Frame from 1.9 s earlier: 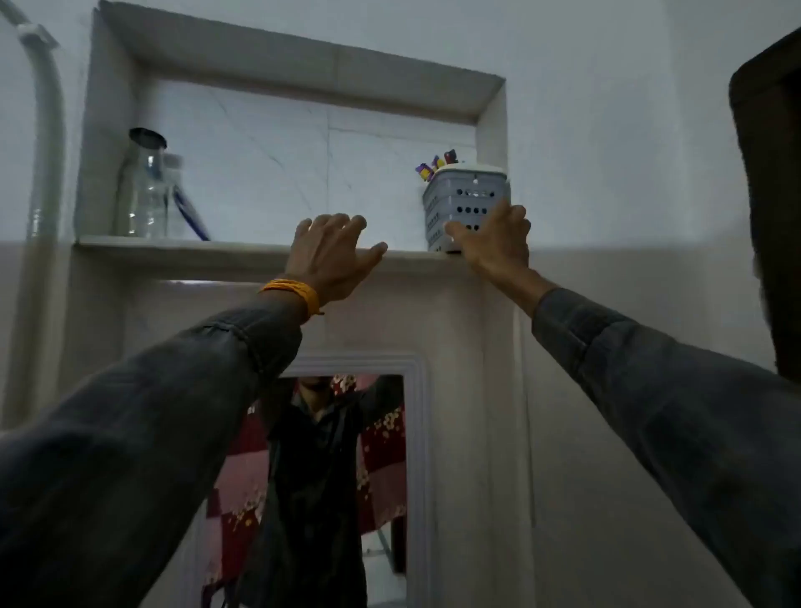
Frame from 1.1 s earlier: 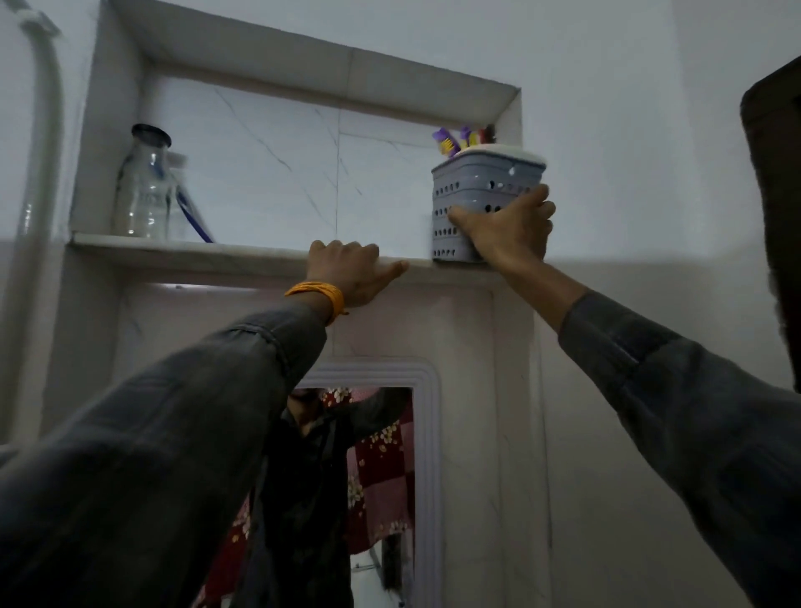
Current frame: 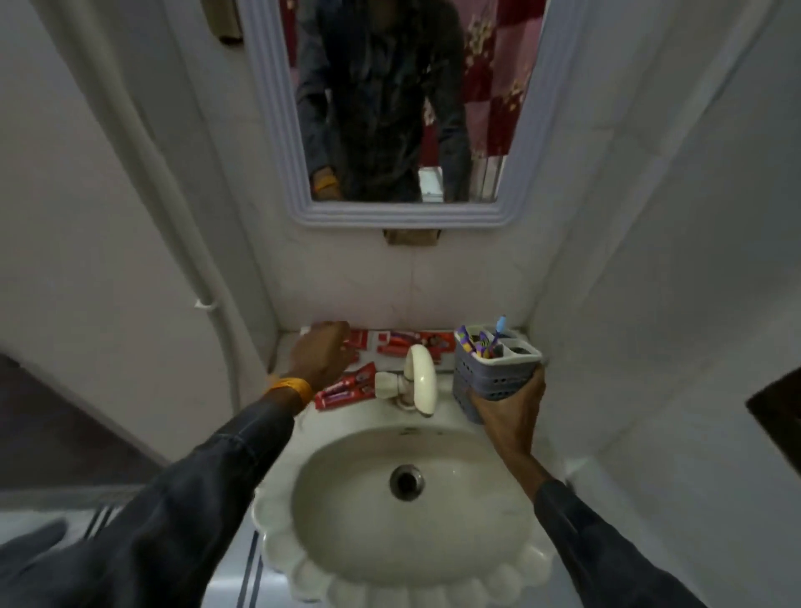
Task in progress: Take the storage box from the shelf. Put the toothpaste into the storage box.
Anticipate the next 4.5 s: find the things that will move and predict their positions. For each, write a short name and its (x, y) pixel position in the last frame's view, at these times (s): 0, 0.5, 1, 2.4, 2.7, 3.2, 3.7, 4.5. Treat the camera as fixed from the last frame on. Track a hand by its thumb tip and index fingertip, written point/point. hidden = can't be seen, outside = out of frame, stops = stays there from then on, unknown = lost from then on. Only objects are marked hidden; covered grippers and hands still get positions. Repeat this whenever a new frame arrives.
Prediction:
red toothpaste tube: (419, 340) (419, 340) (432, 335) (498, 346) stops
red packaged toothbrush: (400, 350) (400, 350) (400, 350) hidden (412, 347) (424, 315) (486, 313) hidden
left hand: (358, 348)/(350, 338) (381, 339)/(377, 337) (419, 340)/(414, 333) (501, 332)/(486, 322) (410, 343)/(403, 339) (418, 335)/(414, 324) (492, 327)/(485, 317) (358, 351)/(355, 342)
right hand: (459, 390)/(525, 358) (454, 408)/(510, 376) stops

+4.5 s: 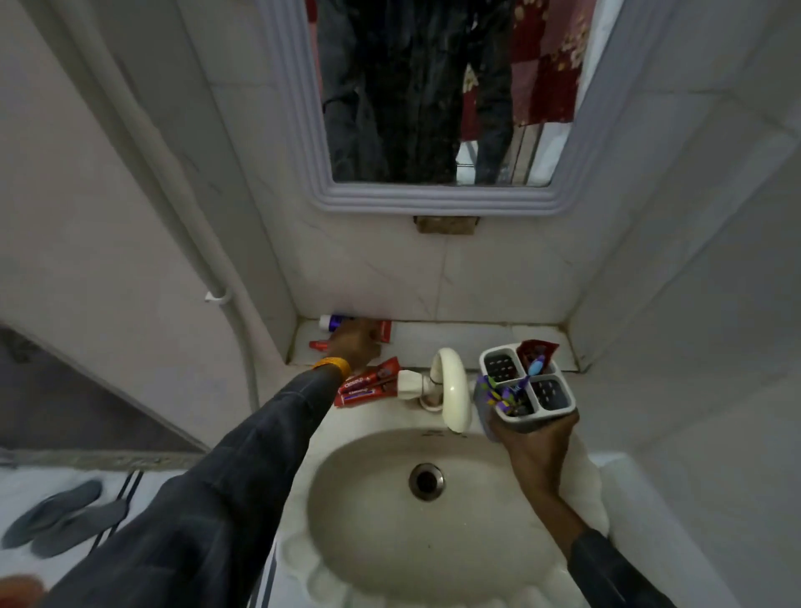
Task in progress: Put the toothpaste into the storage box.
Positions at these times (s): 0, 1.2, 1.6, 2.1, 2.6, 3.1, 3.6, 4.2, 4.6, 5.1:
grey perforated storage box: (524, 389) (538, 391) (524, 392) (525, 389) (524, 389) (524, 390) (522, 393) (524, 389) (522, 390) (549, 387)
red toothpaste tube: (537, 353) (552, 353) (534, 353) (535, 353) (536, 353) (537, 353) (537, 355) (534, 353) (537, 354) (564, 349)
purple and red toothpaste tube: (355, 327) (405, 295) (493, 322) (501, 363) (500, 364) (500, 364) (497, 367) (501, 365) (500, 364) (525, 358)
red packaged toothbrush: (322, 345) (322, 345) (322, 345) (322, 345) (361, 357) (369, 338) (526, 362) (520, 371) hidden hidden
red toothpaste tube: (370, 376) (370, 376) (370, 376) (370, 376) (370, 376) (370, 376) (373, 376) (376, 376) (377, 376) (401, 342)
left hand: (381, 347)/(377, 336) (407, 290)/(401, 298) (479, 288)/(474, 286) (481, 344)/(481, 340) (354, 349)/(352, 340) (380, 335)/(372, 321) (518, 353)/(519, 332) (501, 340)/(499, 336) (373, 375)/(368, 372) (403, 345)/(392, 344)
right hand: (484, 418)/(547, 389) (494, 417)/(563, 382) (479, 412)/(541, 379) (480, 417)/(546, 386) (481, 419)/(546, 390) (482, 419)/(543, 389) (479, 418)/(541, 390) (480, 417)/(544, 389) (480, 417)/(546, 390) (503, 412)/(572, 387)

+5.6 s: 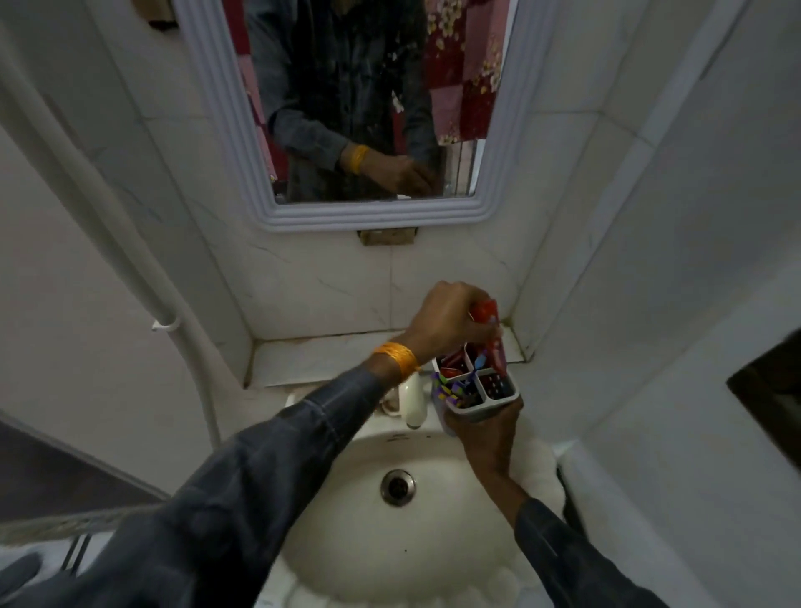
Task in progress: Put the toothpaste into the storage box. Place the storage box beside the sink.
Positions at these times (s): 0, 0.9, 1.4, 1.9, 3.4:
grey perforated storage box: (476, 385) (478, 386) (478, 385) (484, 401) (504, 315)
red toothpaste tube: (501, 345) (487, 352) (486, 351) hidden (515, 287)
purple and red toothpaste tube: (452, 361) (455, 363) (455, 362) hidden (486, 296)
red toothpaste tube: (491, 336) (496, 385) (494, 381) hidden (523, 314)
red packaged toothbrush: (336, 403) (343, 406) (353, 331) (509, 370) hidden
left hand: (493, 330)/(483, 321) (342, 415)/(334, 401) (367, 340)/(354, 334) (510, 374)/(500, 367) (450, 295)/(438, 261)
right hand: (441, 416)/(495, 381) (441, 413)/(498, 380) (442, 413)/(496, 378) (437, 418)/(490, 386) (469, 337)/(523, 321)

